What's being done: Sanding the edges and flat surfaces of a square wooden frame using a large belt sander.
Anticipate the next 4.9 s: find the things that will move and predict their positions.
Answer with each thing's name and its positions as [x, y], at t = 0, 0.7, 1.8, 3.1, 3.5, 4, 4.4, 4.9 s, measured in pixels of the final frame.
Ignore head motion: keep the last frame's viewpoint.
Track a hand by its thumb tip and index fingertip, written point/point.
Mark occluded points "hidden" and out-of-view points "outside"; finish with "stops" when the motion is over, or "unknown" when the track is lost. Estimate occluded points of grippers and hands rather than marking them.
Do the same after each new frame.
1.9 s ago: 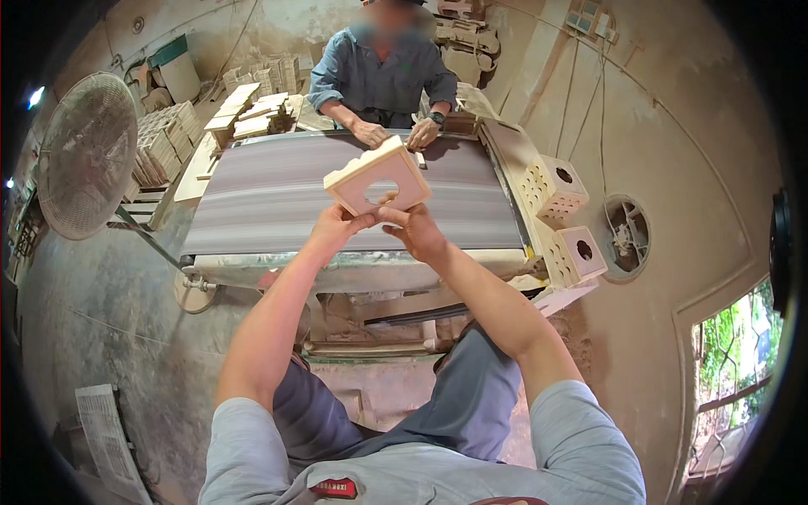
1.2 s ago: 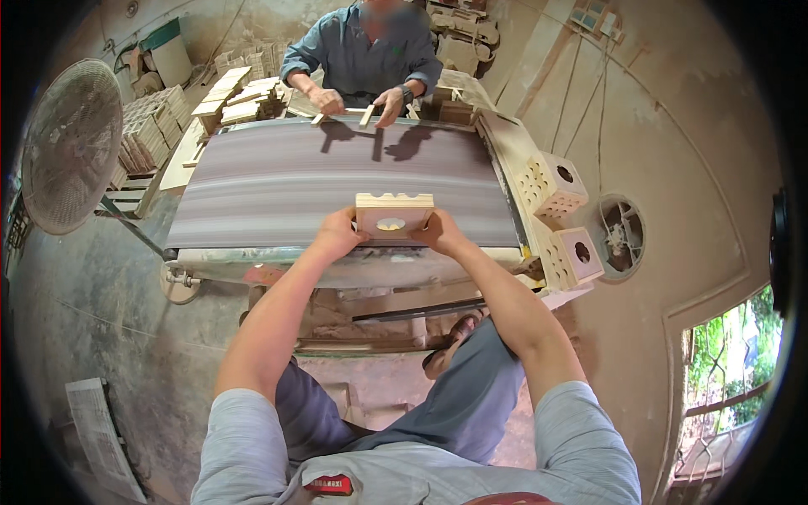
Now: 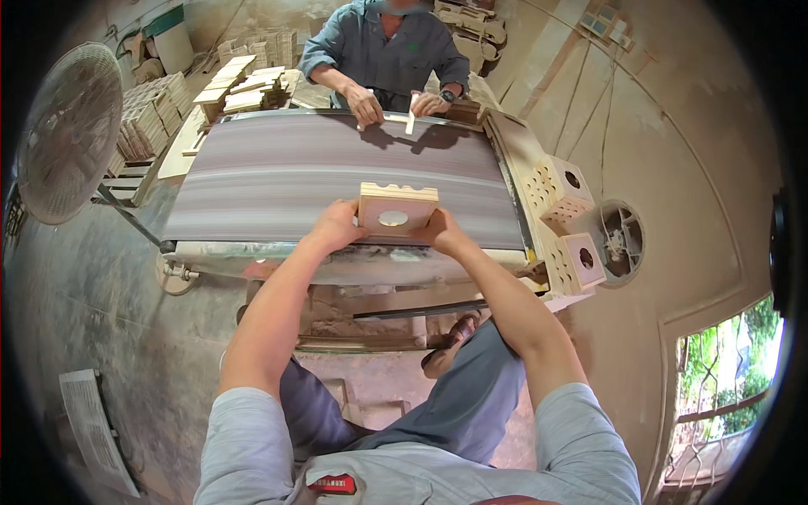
square wooden frame with round hole: [396, 211] [417, 214] [417, 213] [398, 193] [397, 191] [415, 212] [407, 210] [348, 210]
left hand: [368, 233]/[365, 210] [385, 237]/[383, 213] [385, 236]/[384, 214] [377, 195]/[367, 167] [358, 173]/[368, 171] [387, 227]/[379, 210] [378, 229]/[374, 212] [330, 232]/[326, 216]
right hand: [409, 232]/[412, 217] [427, 234]/[429, 216] [428, 232]/[430, 219] [431, 201]/[423, 209] [428, 204]/[419, 211] [431, 230]/[435, 220] [425, 229]/[428, 215] [376, 226]/[376, 210]

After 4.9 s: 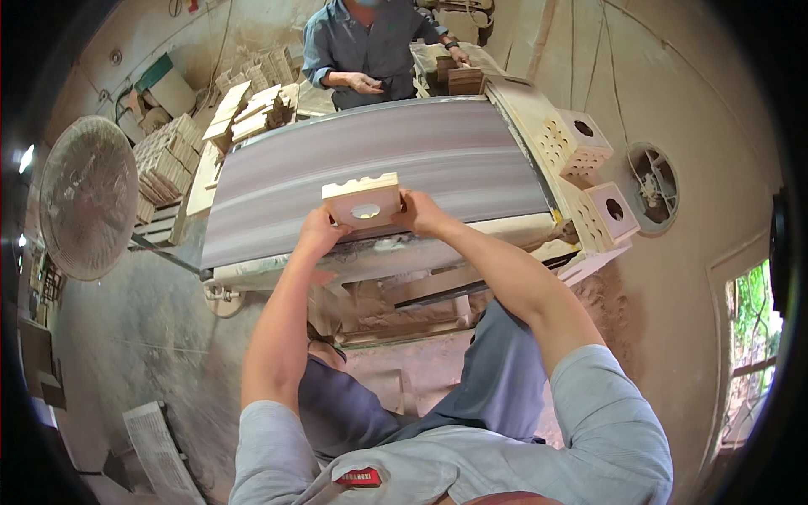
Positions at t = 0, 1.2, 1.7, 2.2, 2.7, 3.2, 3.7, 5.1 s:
square wooden frame with round hole: [362, 205] [411, 195] [422, 197] [387, 200] [449, 193] [384, 200] [435, 195] [382, 187]
left hand: [350, 229]/[344, 214] [391, 220]/[381, 190] [397, 219]/[390, 197] [367, 222]/[358, 203] [418, 214]/[410, 194] [362, 224]/[355, 206] [407, 216]/[399, 195] [351, 196]/[347, 182]
right hand: [392, 215]/[390, 199] [437, 212]/[434, 197] [445, 212]/[446, 200] [415, 214]/[413, 198] [463, 210]/[469, 202] [409, 216]/[410, 205] [453, 210]/[456, 198] [413, 190]/[412, 200]

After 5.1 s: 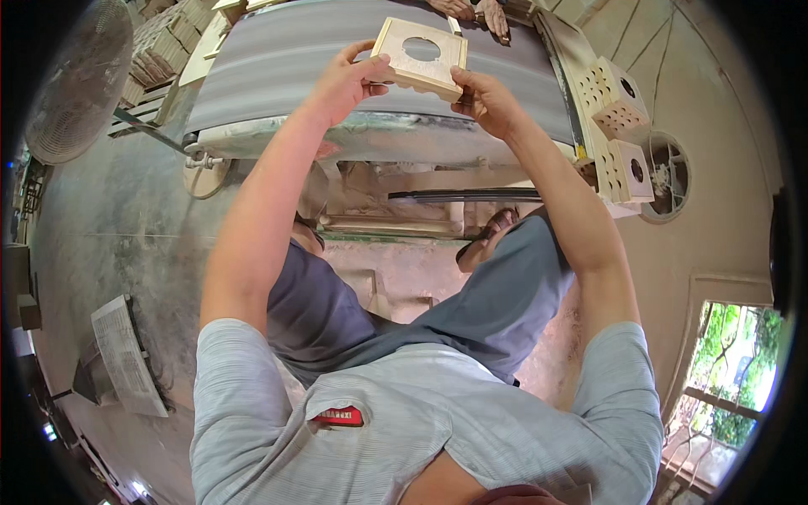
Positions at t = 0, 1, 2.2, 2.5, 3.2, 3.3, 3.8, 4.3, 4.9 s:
square wooden frame with round hole: [420, 57] [437, 63] [435, 64] [433, 65] [436, 63] [435, 62] [456, 79] [438, 79] [388, 48]
left hand: [386, 55]/[380, 46] [390, 73]/[401, 51] [387, 52]/[396, 51] [383, 50]/[396, 51] [389, 40]/[397, 38] [388, 46]/[392, 44] [419, 91]/[418, 73] [401, 92]/[398, 76] [349, 75]/[343, 59]
right hand: [454, 68]/[448, 79] [471, 81]/[465, 87] [475, 82]/[463, 85] [478, 78]/[466, 84] [479, 77]/[465, 85] [476, 79]/[465, 84] [477, 100]/[477, 92] [460, 100]/[461, 91] [418, 76]/[415, 62]

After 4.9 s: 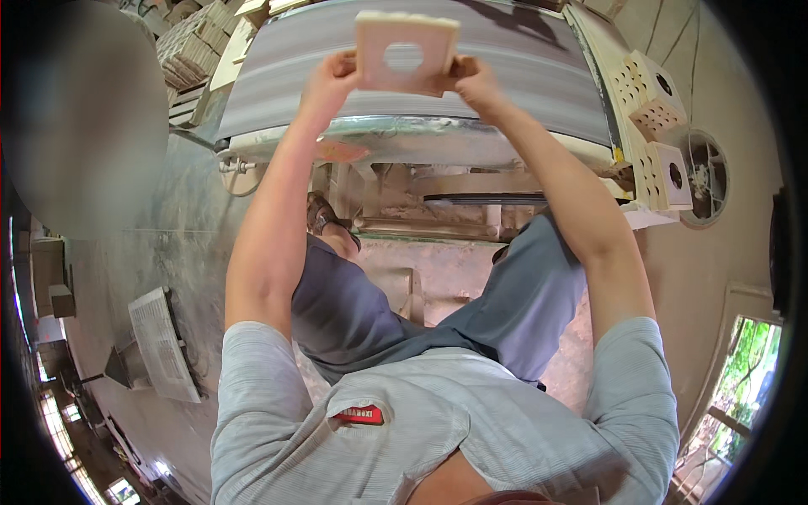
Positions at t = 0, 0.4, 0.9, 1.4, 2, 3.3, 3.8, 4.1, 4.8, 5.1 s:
square wooden frame with round hole: [404, 53] [447, 46] [453, 54] [472, 34] [472, 70] [408, 82] [453, 84] [501, 85] [388, 63] [440, 29]
left hand: [366, 83]/[359, 67] [424, 42]/[408, 17] [413, 21]/[417, 14] [439, 44]/[440, 45] [441, 111]/[433, 83] [382, 107]/[375, 88] [430, 104]/[421, 97] [464, 101]/[456, 87] [364, 90]/[356, 74] [406, 40]/[399, 26]
right hand: [437, 80]/[433, 66] [482, 71]/[463, 76] [477, 82]/[462, 89] [480, 71]/[471, 75] [503, 107]/[500, 94] [440, 103]/[435, 82] [487, 104]/[480, 98] [525, 104]/[526, 100] [421, 88]/[422, 76] [476, 49]/[468, 54]

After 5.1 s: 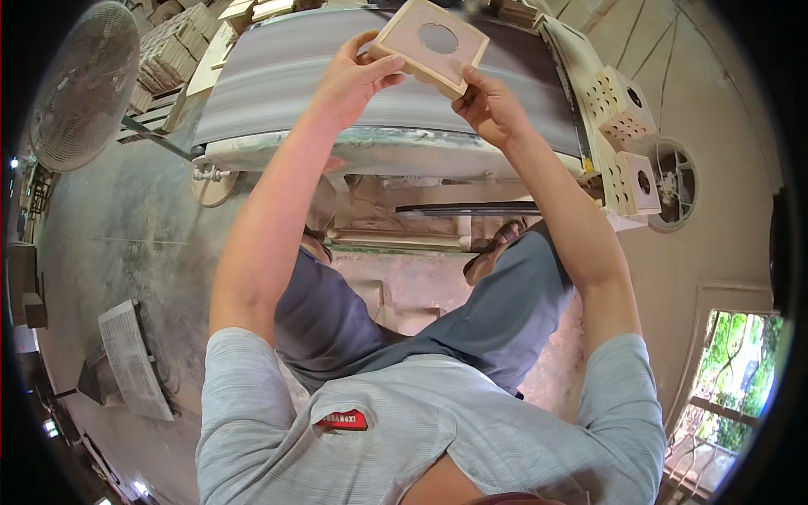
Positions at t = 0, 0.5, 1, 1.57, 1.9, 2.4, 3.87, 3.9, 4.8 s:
square wooden frame with round hole: [432, 45] [463, 46] [462, 36] [456, 66] [456, 91] [455, 94] [444, 87] [443, 87] [450, 94]
left hand: [400, 54]/[392, 40] [441, 33]/outside [439, 55]/[416, 50] [433, 101]/[426, 81] [426, 111]/[421, 90] [423, 111]/[416, 92] [408, 73]/[410, 87] [407, 74]/[408, 87] [417, 103]/[410, 87]
right hand: [464, 67]/[454, 71] [497, 65]/[484, 71] [489, 63]/[479, 68] [483, 90]/[482, 82] [473, 116]/[474, 101] [472, 118]/[476, 106] [482, 86]/[479, 96] [482, 86]/[478, 95] [477, 112]/[476, 106]

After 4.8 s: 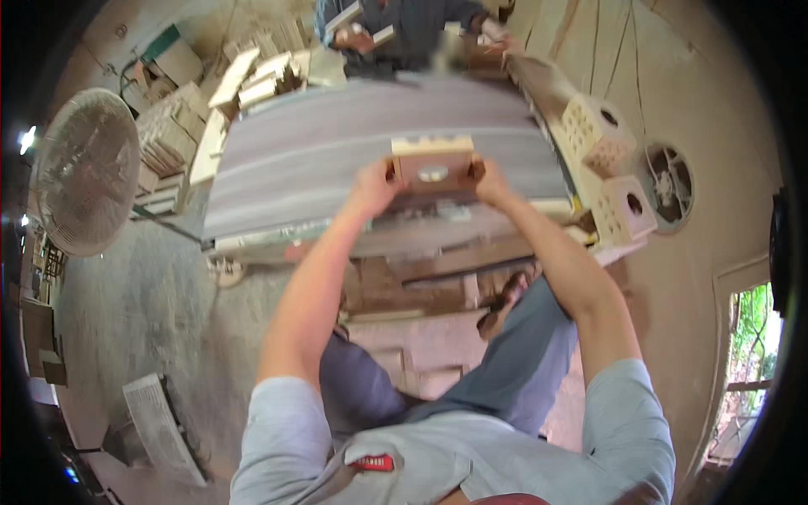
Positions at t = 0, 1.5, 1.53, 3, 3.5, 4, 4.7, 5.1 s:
square wooden frame with round hole: [433, 165] [436, 177] [438, 179] [442, 162] [401, 167] [443, 158] [380, 162] [363, 190]
left hand: [403, 182]/[395, 166] [401, 209]/[420, 199] [405, 197]/[424, 188] [412, 171]/[420, 170] [372, 181]/[378, 178] [418, 167]/[420, 169] [353, 176]/[353, 178] [337, 215]/[341, 204]
right hand: [462, 177]/[460, 171] [464, 192]/[461, 173] [468, 184]/[464, 165] [465, 146]/[460, 139] [422, 149]/[419, 141] [459, 139]/[457, 134] [400, 144]/[395, 138] [377, 164]/[371, 155]

